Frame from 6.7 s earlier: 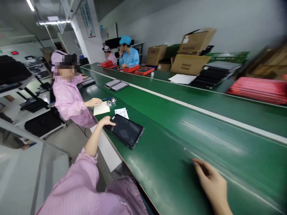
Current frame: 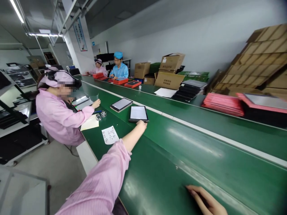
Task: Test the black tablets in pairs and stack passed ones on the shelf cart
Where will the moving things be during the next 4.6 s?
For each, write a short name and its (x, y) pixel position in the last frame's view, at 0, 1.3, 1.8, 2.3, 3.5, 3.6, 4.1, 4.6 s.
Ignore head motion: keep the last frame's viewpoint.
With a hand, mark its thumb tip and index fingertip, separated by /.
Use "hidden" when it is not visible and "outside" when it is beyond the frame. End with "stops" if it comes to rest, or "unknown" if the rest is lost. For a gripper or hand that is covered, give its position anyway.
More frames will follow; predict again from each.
black tablet: hidden (193, 178) (192, 179) (192, 180) outside outside outside outside
black tablet: (122, 105) (122, 105) (127, 107) (131, 106) (164, 173) (161, 179) (163, 188) (163, 188)
right hand: (189, 192)/(186, 189) (237, 201)/(213, 182) unknown

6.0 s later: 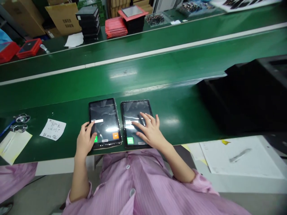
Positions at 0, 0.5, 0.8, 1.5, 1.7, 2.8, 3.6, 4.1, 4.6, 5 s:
black tablet: (105, 123) (105, 123) (105, 123) (105, 123) (105, 123) (104, 127) (103, 130) stops
left hand: (95, 132)/(93, 121) (107, 105)/(107, 101) (108, 98)/(107, 103) (109, 107)/(109, 104) (109, 103)/(108, 104) (107, 105)/(109, 101) (119, 121)/(121, 114) (117, 120)/(117, 113) unknown
right hand: (135, 131)/(132, 123) (142, 100)/(138, 97) (150, 100)/(142, 99) (146, 103)/(142, 107) (155, 97)/(146, 104) (153, 98)/(145, 100) (148, 97)/(149, 103) (137, 103)/(143, 100) (141, 115)/(143, 92) (149, 103)/(151, 95)

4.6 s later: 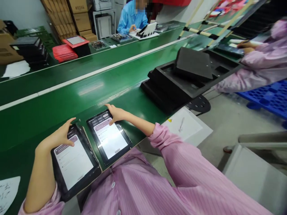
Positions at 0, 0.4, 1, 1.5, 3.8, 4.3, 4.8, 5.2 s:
black tablet: (109, 136) (109, 136) (109, 136) (109, 136) (109, 136) (109, 136) (105, 126) (104, 126)
black tablet: (75, 161) (75, 161) (75, 161) (75, 161) hidden hidden (73, 148) (73, 148)
right hand: (110, 125)/(105, 104) (113, 112)/(112, 105) (114, 124)/(113, 110) (116, 121)/(116, 118) (113, 145)/(107, 137) (106, 104)/(108, 94) (107, 99)/(103, 96) (111, 107)/(105, 102)

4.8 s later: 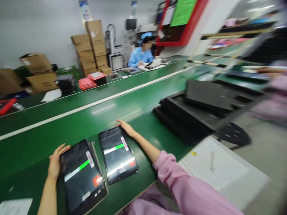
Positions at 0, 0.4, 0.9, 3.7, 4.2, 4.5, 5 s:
black tablet: (83, 176) (82, 175) (82, 177) (89, 144) (84, 160) (81, 170) (83, 179)
left hand: (71, 147)/(74, 142) (62, 162)/(58, 153) (65, 197)/(56, 173) unknown
right hand: (120, 124)/(116, 121) (123, 133)/(118, 127) (135, 148)/(129, 142) (120, 134)/(119, 130) (121, 134)/(120, 131) (122, 134)/(120, 131) (122, 136)/(122, 136)

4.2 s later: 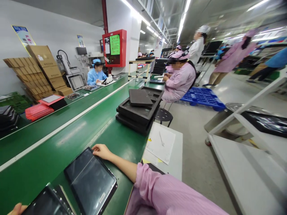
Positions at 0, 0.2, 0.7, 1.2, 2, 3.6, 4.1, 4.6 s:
black tablet: (90, 181) (90, 181) (89, 181) (82, 187) outside (75, 176) (75, 185) (76, 193)
black tablet: outside outside outside outside outside hidden hidden (79, 198)
right hand: (92, 155)/(91, 151) (93, 154)/(91, 151) (94, 156)/(94, 156) (87, 160)/(84, 159) (62, 191)/(61, 186) (82, 151)/(80, 151) (103, 184)/(94, 174) (100, 198)/(92, 174)

